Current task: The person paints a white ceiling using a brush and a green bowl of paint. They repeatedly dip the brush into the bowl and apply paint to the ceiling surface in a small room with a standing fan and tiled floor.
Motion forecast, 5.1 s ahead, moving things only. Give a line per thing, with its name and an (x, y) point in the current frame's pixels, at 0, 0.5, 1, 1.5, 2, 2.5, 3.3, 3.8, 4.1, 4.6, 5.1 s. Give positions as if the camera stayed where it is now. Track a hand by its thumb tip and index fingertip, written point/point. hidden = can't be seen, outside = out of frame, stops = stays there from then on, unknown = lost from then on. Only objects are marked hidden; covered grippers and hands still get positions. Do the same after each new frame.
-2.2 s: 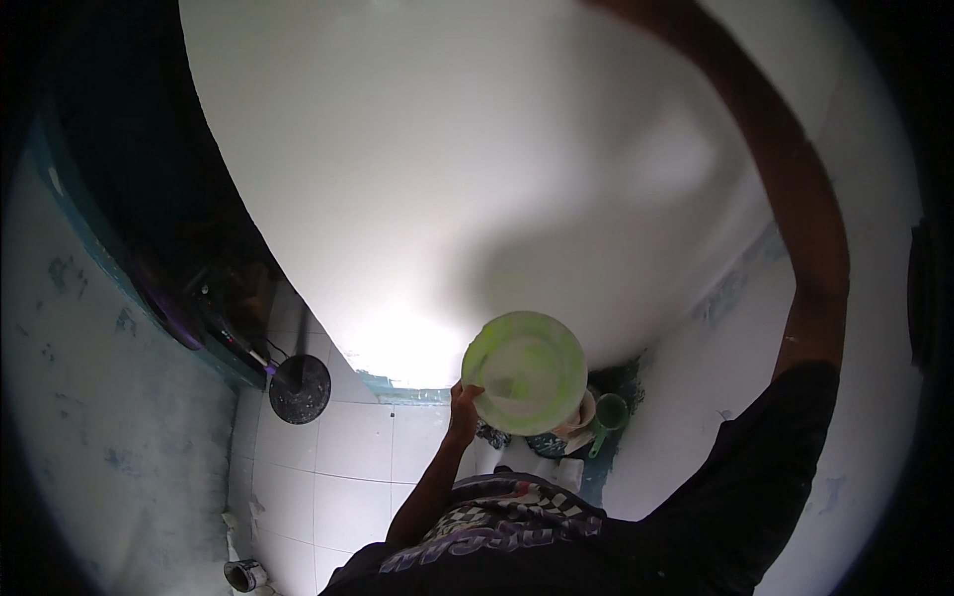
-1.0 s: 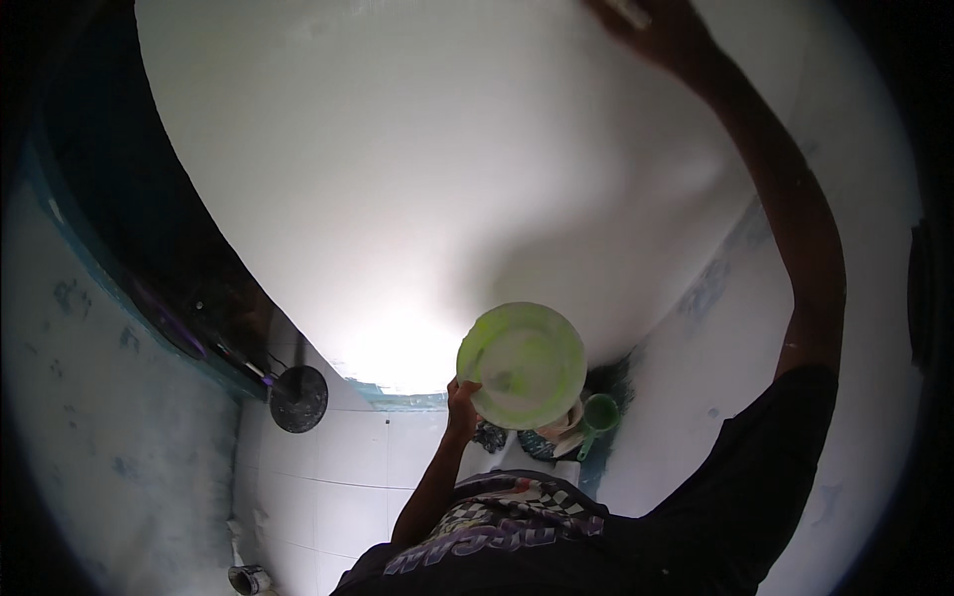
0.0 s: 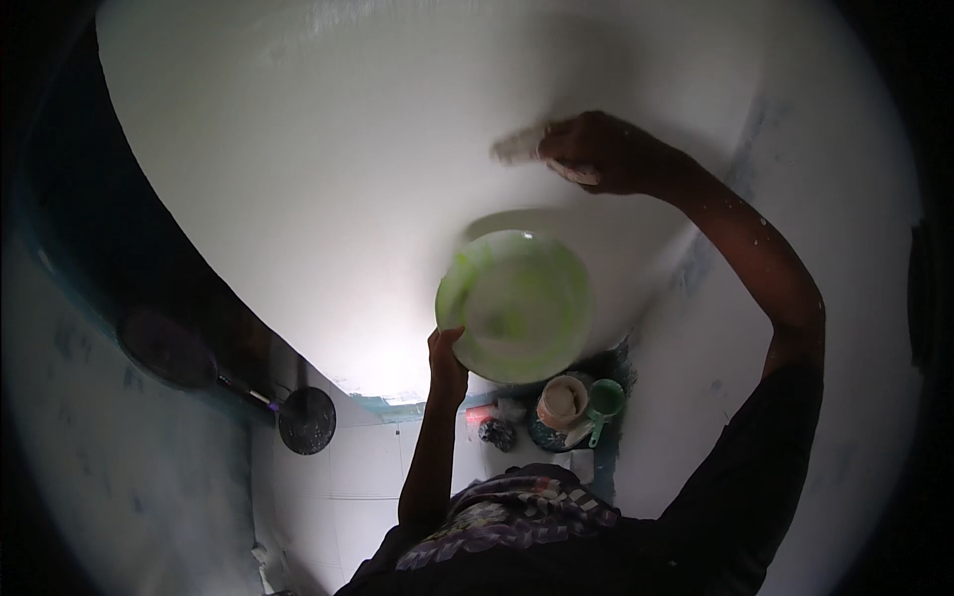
green plastic paint bowl: (514, 305) (512, 306) (521, 306) (528, 299) (536, 296) (530, 290) (540, 290) (526, 292) (524, 293) (516, 300) (521, 304)
wide white paintbrush: (538, 152) outside outside outside (564, 63) outside (640, 32) outside (532, 87) (510, 133) (523, 51)
left hand: (457, 331)/(465, 314) (458, 332)/(468, 313) (458, 330)/(471, 309) (469, 325)/(481, 305) (469, 321)/(485, 301) (467, 314)/(482, 296) (475, 312)/(489, 296) (475, 320)/(483, 305) (477, 320)/(484, 306) (476, 326)/(479, 312) (480, 328)/(481, 315)
right hand: (563, 162)/(548, 155) (592, 20)/(586, 2) outside outside (578, 58)/(575, 44) outside (643, 31)/(646, 21) (552, 4)/outside (549, 89)/(537, 76) (533, 126)/(515, 119) (529, 75)/(523, 67)

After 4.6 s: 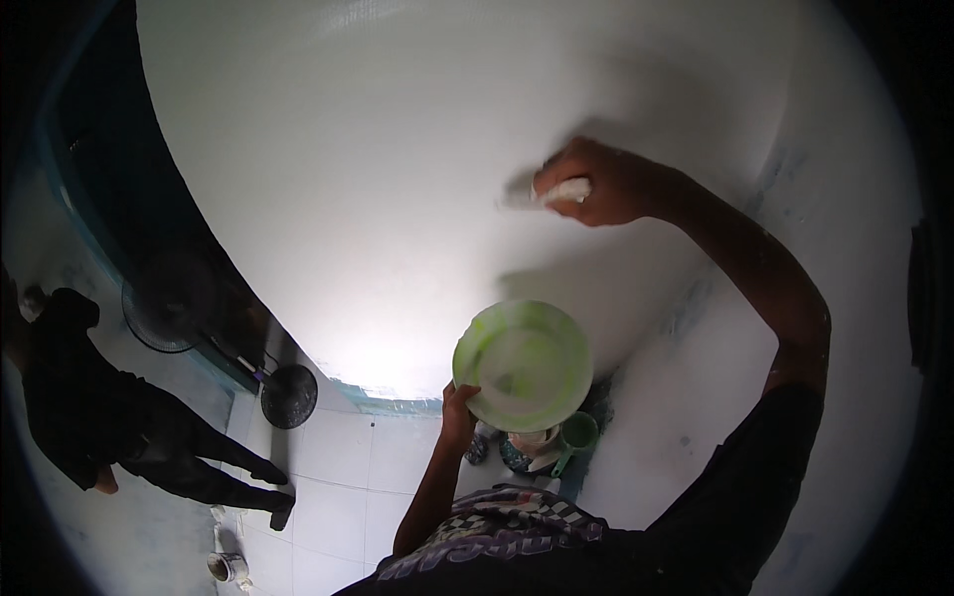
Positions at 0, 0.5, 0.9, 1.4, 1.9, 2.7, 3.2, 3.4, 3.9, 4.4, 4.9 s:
wide white paintbrush: (537, 194) (566, 86) (627, 67) (533, 169) (505, 189) (520, 218) (532, 103) (499, 188) (509, 120) (570, 66) (520, 100)
right hand: (566, 187)/(546, 176) (570, 119)/(564, 108) (584, 60)/(578, 48) (542, 175)/(534, 165) (526, 192)/(508, 183) (541, 213)/(533, 201) (538, 142)/(528, 130) (516, 187)/(512, 179) (517, 168)/(506, 152) (554, 61)/(554, 51) (525, 122)/(518, 111)

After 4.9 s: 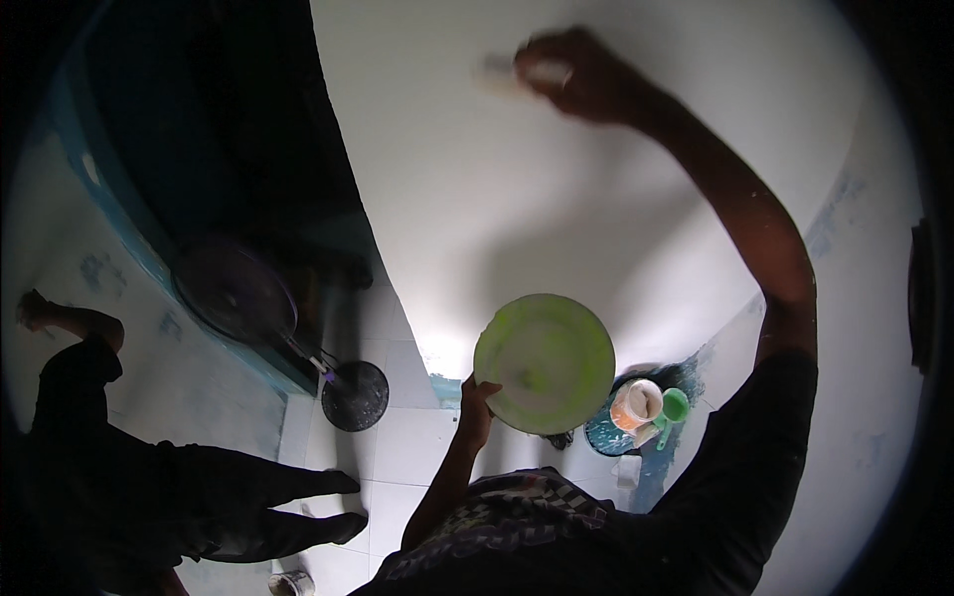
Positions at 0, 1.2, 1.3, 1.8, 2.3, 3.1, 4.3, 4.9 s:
green plastic paint bowl: (544, 364) (549, 365) (553, 365) (549, 364) (552, 365) (610, 352) (683, 340) (685, 350)
wide white paintbrush: (522, 74) (475, 198) (485, 88) (475, 207) (535, 37) (624, 153) (759, 48) (807, 38)
left hand: (496, 386)/(499, 366) (501, 388)/(503, 368) (497, 390)/(499, 372) (496, 385)/(502, 365) (499, 382)/(506, 362) (561, 370)/(565, 351) (644, 361)/(645, 345) (643, 369)/(645, 351)
right hand: (531, 98)/(522, 87) (490, 198)/(489, 185) (477, 105)/(472, 93) (496, 201)/(485, 192) (550, 85)/(538, 66) (647, 176)/(631, 165) (750, 46)/(744, 30) (789, 19)/(792, 18)

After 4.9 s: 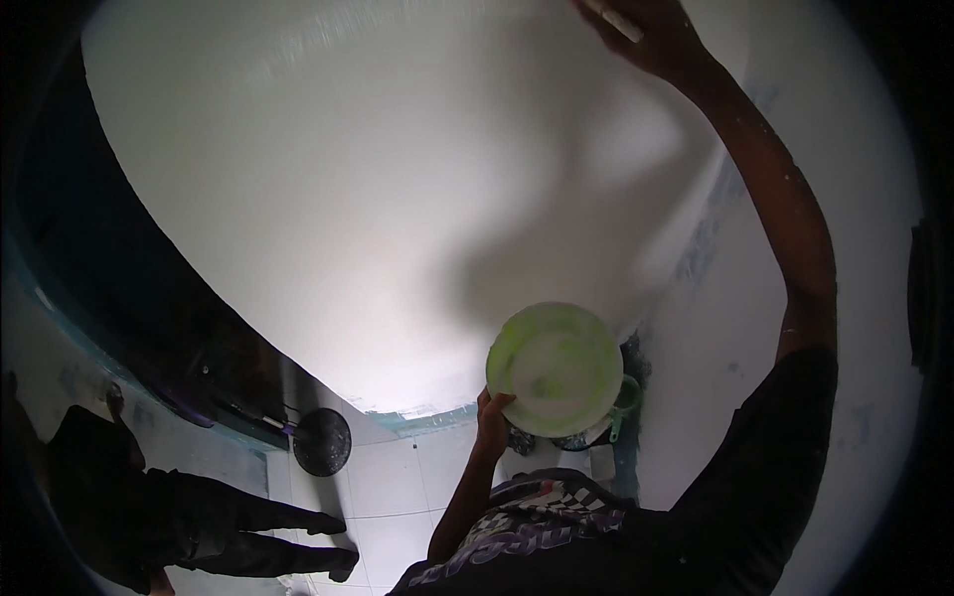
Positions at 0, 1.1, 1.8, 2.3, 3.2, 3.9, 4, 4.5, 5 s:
green plastic paint bowl: (555, 370) (608, 335) (614, 328) (608, 326) (573, 339) (558, 347) (557, 346) (552, 341) (546, 345)
wide white paintbrush: (611, 16) (618, 149) (613, 181) (581, 197) (572, 205) (572, 173) (589, 137) (553, 237) (544, 256)
left hand: (509, 396)/(515, 376) (566, 362)/(569, 341) (581, 355)/(579, 335) (576, 352)/(574, 332) (544, 359)/(544, 347) (530, 367)/(530, 356) (529, 368)/(528, 357) (524, 366)/(523, 353) (522, 372)/(517, 360)
right hand: (584, 2)/(584, 0) (631, 159)/(627, 157) (631, 196)/(621, 189) (599, 236)/(587, 221) (573, 217)/(577, 212) (575, 184)/(577, 180) (583, 151)/(588, 147) (554, 245)/(557, 245) (543, 264)/(545, 260)

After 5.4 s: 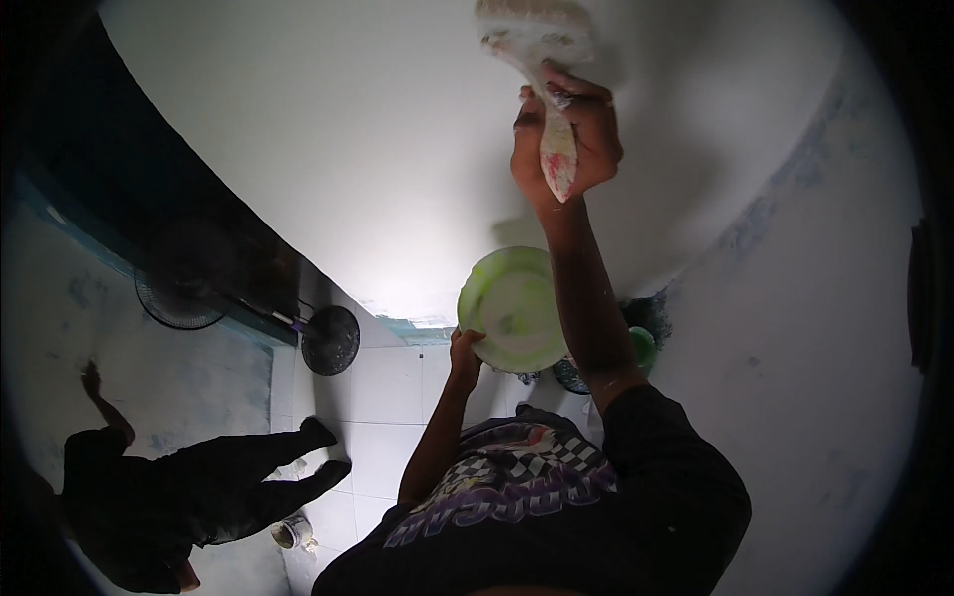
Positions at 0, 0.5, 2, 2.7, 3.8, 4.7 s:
green plastic paint bowl: (519, 310) (506, 311) (489, 307) (479, 307) (475, 314) (470, 303)
wide white paintbrush: (546, 72) (513, 186) (487, 104) (485, 88) (461, 223) (403, 111)
left hand: (479, 335)/(483, 318) (468, 334)/(472, 320) (452, 330)/(456, 313) (443, 331)/(447, 314) (439, 343)/(442, 328) (432, 324)/(438, 310)
right hand: (532, 100)/(551, 88) (519, 193)/(526, 194) (480, 132)/(485, 128) (480, 114)/(487, 107) (465, 225)/(465, 218) (403, 122)/(405, 127)

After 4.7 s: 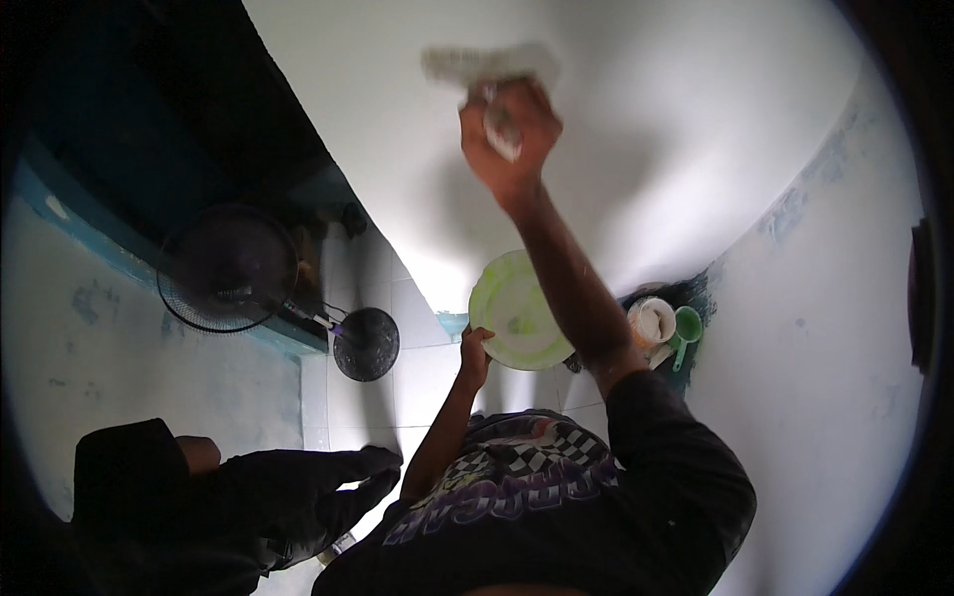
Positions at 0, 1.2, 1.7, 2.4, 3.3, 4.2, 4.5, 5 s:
green plastic paint bowl: (528, 310) (523, 318) (538, 306) (569, 267) (565, 278) (571, 272) (575, 270) (584, 264)
wide white paintbrush: (486, 83) (434, 247) (484, 128) (596, 98) (591, 136) (582, 148) outside (633, 153)
left hand: (487, 333)/(492, 318) (473, 337)/(477, 320) (490, 327)/(494, 313) (526, 303)/(528, 280) (518, 307)/(522, 285) (519, 305)/(528, 285) (522, 306)/(529, 284) (534, 302)/(540, 282)
right hand: (485, 96)/(490, 101) (436, 252)/(438, 243) (487, 160)/(489, 163) (599, 130)/(607, 133) (600, 164)/(606, 163) (591, 171)/(597, 170) outside (646, 154)/(652, 151)

